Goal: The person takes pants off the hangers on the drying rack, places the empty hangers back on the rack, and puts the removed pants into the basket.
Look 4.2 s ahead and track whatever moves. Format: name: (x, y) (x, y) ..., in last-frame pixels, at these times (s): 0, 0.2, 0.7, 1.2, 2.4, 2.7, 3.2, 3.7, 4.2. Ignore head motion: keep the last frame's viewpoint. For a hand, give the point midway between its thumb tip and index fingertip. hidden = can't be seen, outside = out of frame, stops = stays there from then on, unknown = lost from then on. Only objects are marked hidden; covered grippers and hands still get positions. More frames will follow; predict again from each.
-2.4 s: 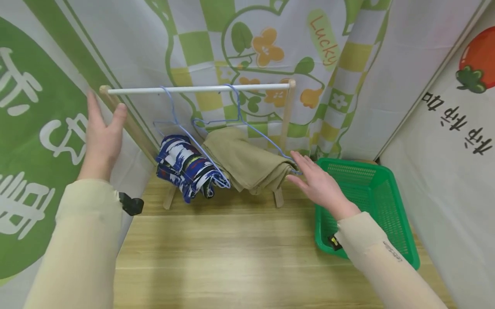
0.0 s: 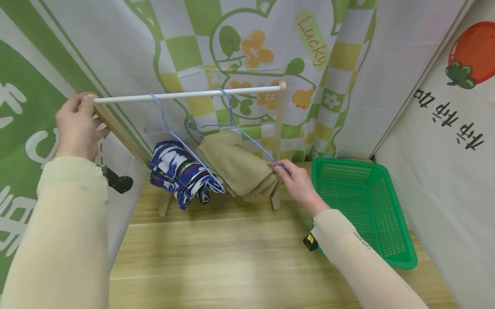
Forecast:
right hand: (265, 166) (267, 166) (271, 164) (275, 163) (279, 161) (280, 160) stops

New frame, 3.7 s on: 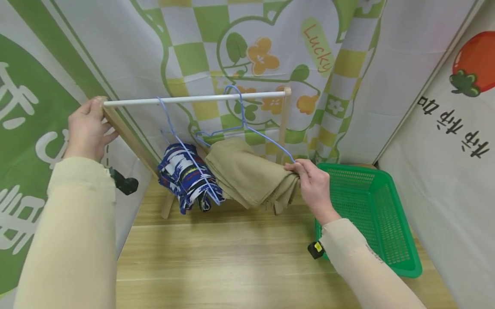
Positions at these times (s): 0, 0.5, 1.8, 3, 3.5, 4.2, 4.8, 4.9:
khaki pants: (250, 174) (251, 173) (251, 171) (252, 174) (256, 176) (259, 179) (264, 181) (264, 181)
blue wire hanger: (246, 134) (247, 132) (247, 129) (248, 131) (252, 134) (254, 137) (258, 139) (259, 139)
right hand: (285, 164) (286, 163) (289, 160) (291, 161) (295, 162) (298, 164) (303, 165) (304, 165)

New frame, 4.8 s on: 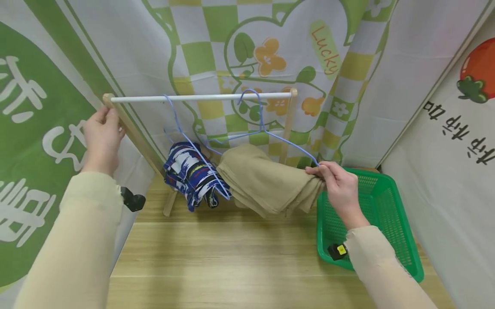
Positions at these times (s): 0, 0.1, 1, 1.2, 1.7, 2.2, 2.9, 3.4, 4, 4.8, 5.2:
khaki pants: (268, 181) (268, 181) (272, 183) (273, 183) (276, 185) (278, 186) (281, 191) (281, 194) (280, 198) (280, 202) (281, 203)
blue wire hanger: (263, 139) (264, 139) (268, 140) (269, 140) (271, 142) (273, 143) (276, 148) (275, 151) (273, 154) stops
left hand: (109, 104) (110, 105) (179, 132) (196, 139) (223, 151) (232, 148) (232, 148) (231, 154) (227, 165) (224, 171) (225, 174)
right hand: (308, 167) (308, 167) (313, 168) (314, 169) (318, 170) (320, 171) (324, 174) (325, 176) (325, 176) (325, 173) (327, 171)

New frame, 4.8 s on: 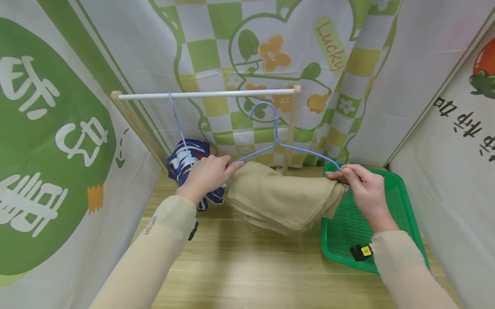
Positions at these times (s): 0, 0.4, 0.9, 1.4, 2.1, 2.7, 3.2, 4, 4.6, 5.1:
khaki pants: (283, 198) (285, 200) (284, 201) (282, 202) (280, 204) (280, 204) (282, 201) (281, 197) (285, 192) (291, 190)
left hand: (228, 168) (229, 170) (232, 172) (227, 176) (226, 177) (228, 179) (229, 180) (231, 180) (234, 181) (238, 181)
right hand: (329, 171) (331, 169) (332, 168) (330, 168) (328, 164) (328, 162) (326, 158) (299, 175) (275, 199) (263, 210)

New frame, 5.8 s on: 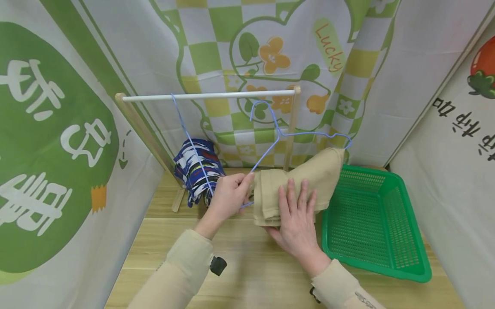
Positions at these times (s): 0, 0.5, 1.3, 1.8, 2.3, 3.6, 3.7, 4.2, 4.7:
khaki pants: (298, 189) (301, 190) (302, 191) (303, 189) (305, 187) stops
blue wire hanger: (285, 149) (288, 151) (289, 152) (288, 151) (287, 152) (288, 157) stops
left hand: (245, 184) (248, 187) (251, 188) (253, 188) (252, 188) (248, 191) stops
right hand: (264, 205) (269, 197) (277, 198) (273, 196) (287, 195) (299, 185) (299, 184) (302, 180) (306, 174)

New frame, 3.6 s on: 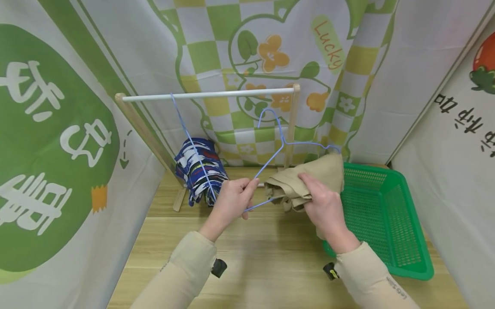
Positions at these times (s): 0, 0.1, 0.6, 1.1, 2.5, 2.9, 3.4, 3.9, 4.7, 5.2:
khaki pants: (307, 183) (307, 183) (306, 183) (306, 182) (308, 178) (315, 177) (327, 178) (338, 177) (365, 175) (376, 180)
blue wire hanger: (288, 155) (288, 156) (288, 158) (285, 156) (276, 153) (276, 153) (273, 156) (271, 157) (263, 160) (259, 157)
left hand: (248, 190) (248, 190) (249, 192) (247, 193) (236, 187) (234, 186) (231, 186) (228, 187) (218, 189) (211, 187)
right hand: (299, 183) (299, 182) (302, 178) (306, 172) (320, 164) (328, 161) (344, 158) (354, 156) (387, 151) (399, 154)

